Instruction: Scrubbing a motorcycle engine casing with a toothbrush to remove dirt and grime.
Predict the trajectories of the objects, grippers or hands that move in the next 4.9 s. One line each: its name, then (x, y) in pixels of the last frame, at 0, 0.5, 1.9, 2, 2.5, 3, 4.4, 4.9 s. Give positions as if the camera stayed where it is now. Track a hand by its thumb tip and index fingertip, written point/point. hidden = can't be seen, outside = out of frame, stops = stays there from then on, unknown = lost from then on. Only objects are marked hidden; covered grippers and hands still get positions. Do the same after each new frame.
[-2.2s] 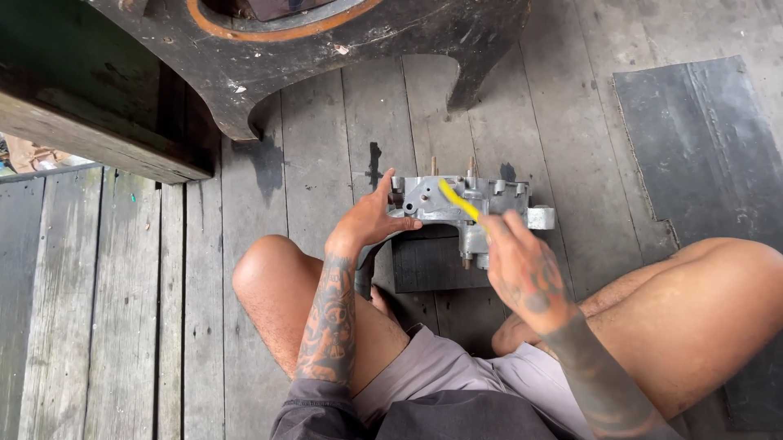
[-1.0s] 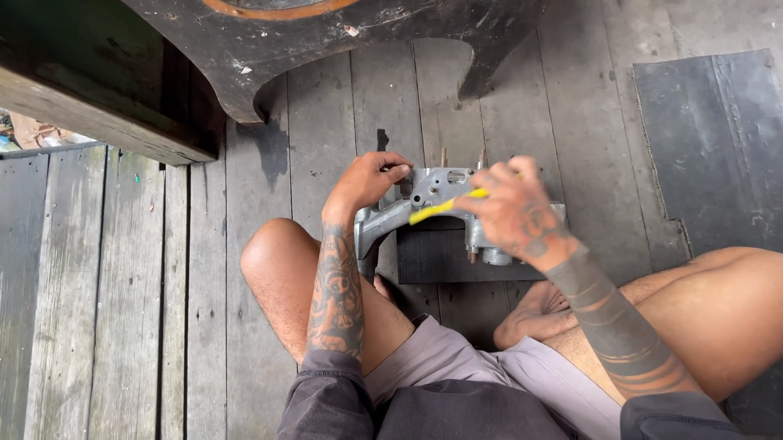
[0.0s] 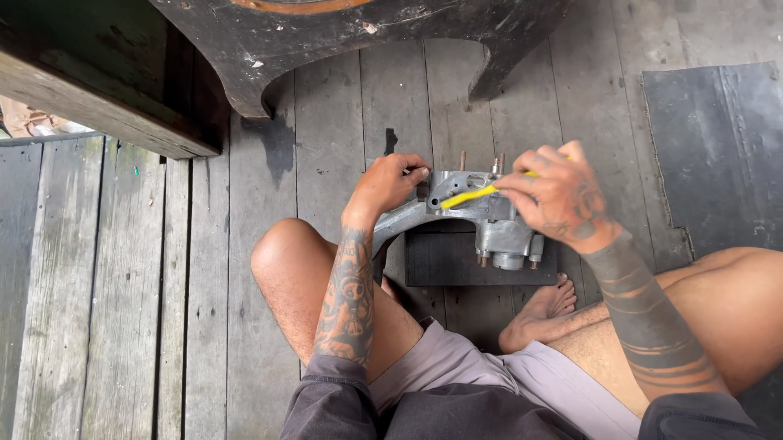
yellow toothbrush: (483, 191) (487, 188) (475, 204) (450, 267) (469, 239) (469, 245) (452, 252) (465, 241)
right hand: (502, 188)/(502, 187) (504, 183)/(506, 185) (492, 203)/(495, 207) (467, 251)/(468, 253) (480, 274)/(480, 238) (469, 264)/(471, 235) (454, 285)/(457, 252) (470, 260)/(467, 226)

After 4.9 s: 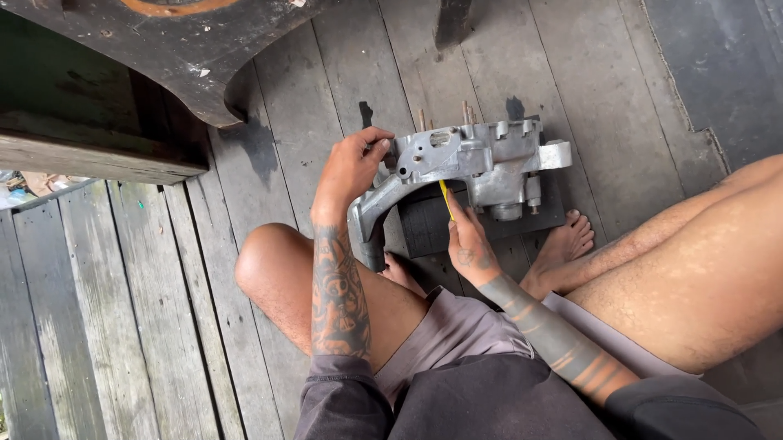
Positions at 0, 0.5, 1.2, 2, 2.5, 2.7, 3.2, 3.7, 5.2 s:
yellow toothbrush: (448, 203) (451, 197) (432, 217) (426, 211) (452, 189) (442, 211) (473, 196) (506, 190) (508, 190)
right hand: (457, 221)/(446, 187) (462, 225)/(454, 191) (444, 242)/(432, 211) (429, 229)/(425, 194) (469, 217)/(455, 184) (450, 225)/(441, 202) (494, 223)/(477, 196) (514, 199)/(510, 193) (523, 199)/(525, 202)

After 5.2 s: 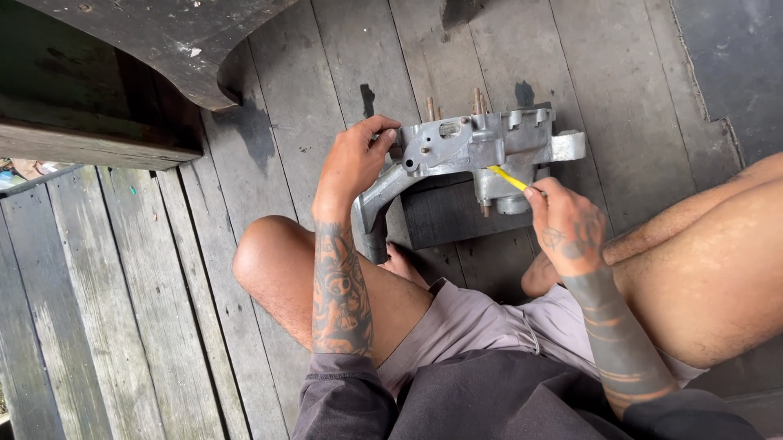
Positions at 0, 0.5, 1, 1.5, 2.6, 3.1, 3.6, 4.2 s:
yellow toothbrush: (515, 182) (514, 188) (503, 183) (505, 181) (528, 157) (545, 151) (505, 167) (525, 110)
right hand: (531, 192)/(533, 194) (531, 198)/(527, 196) (519, 191)/(514, 195) (522, 194)/(519, 193) (549, 179)/(542, 195) (569, 171)/(553, 182) (539, 176)/(523, 177) (549, 107)/(554, 103)

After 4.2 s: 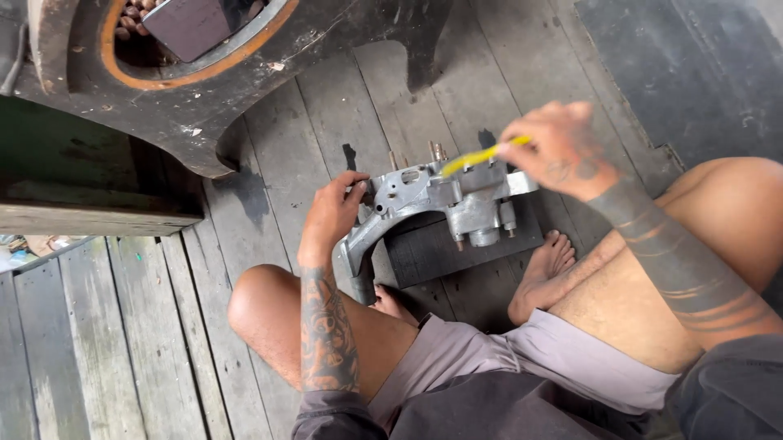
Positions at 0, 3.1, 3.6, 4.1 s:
yellow toothbrush: (483, 154) (456, 179) (471, 139) (480, 142)
right hand: (503, 150)/(507, 147) (463, 165)/(471, 159) (471, 141)/(483, 135) (484, 145)/(499, 138)

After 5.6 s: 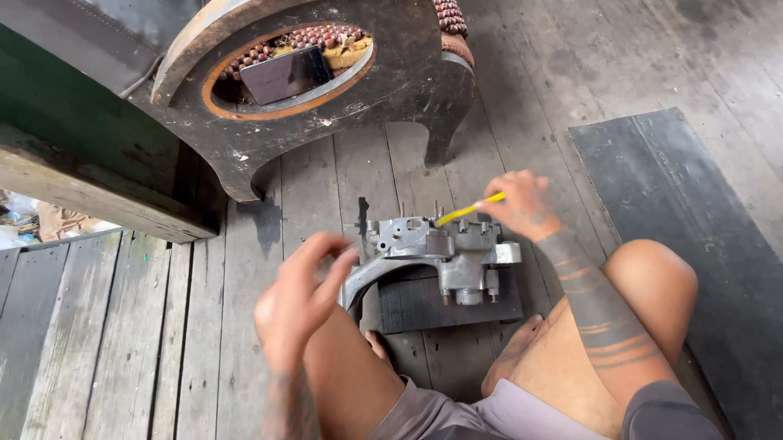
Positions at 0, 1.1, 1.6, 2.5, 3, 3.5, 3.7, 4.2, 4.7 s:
yellow toothbrush: (471, 208) (508, 197) (489, 200) (487, 213) (512, 194) (477, 234) (522, 203) (478, 228) (504, 207)
left hand: (349, 257)/(347, 246) (409, 267)/(390, 220) stops
right hand: (477, 210)/(490, 205) (509, 194)/(520, 194) (497, 203)/(509, 203) (497, 216)/(508, 212) (518, 201)/(532, 198) (487, 228)/(497, 223) (520, 206)/(536, 201) (490, 226)/(502, 220) (510, 213)/(520, 210)

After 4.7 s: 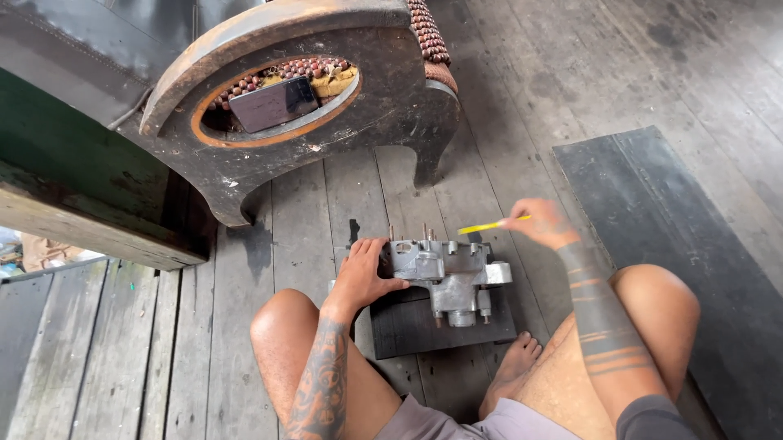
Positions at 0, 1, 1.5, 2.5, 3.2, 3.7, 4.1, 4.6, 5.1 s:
yellow toothbrush: (494, 225) (500, 228) (483, 239) (489, 240) (494, 224) (493, 235) (511, 222) (493, 226) (500, 227)
right hand: (501, 231)/(510, 228) (503, 232)/(514, 228) (494, 239)/(503, 234) (498, 240)/(507, 235) (506, 227)/(516, 226) (500, 234)/(515, 232) (517, 223)/(529, 222) (503, 225)/(515, 222) (499, 230)/(513, 228)

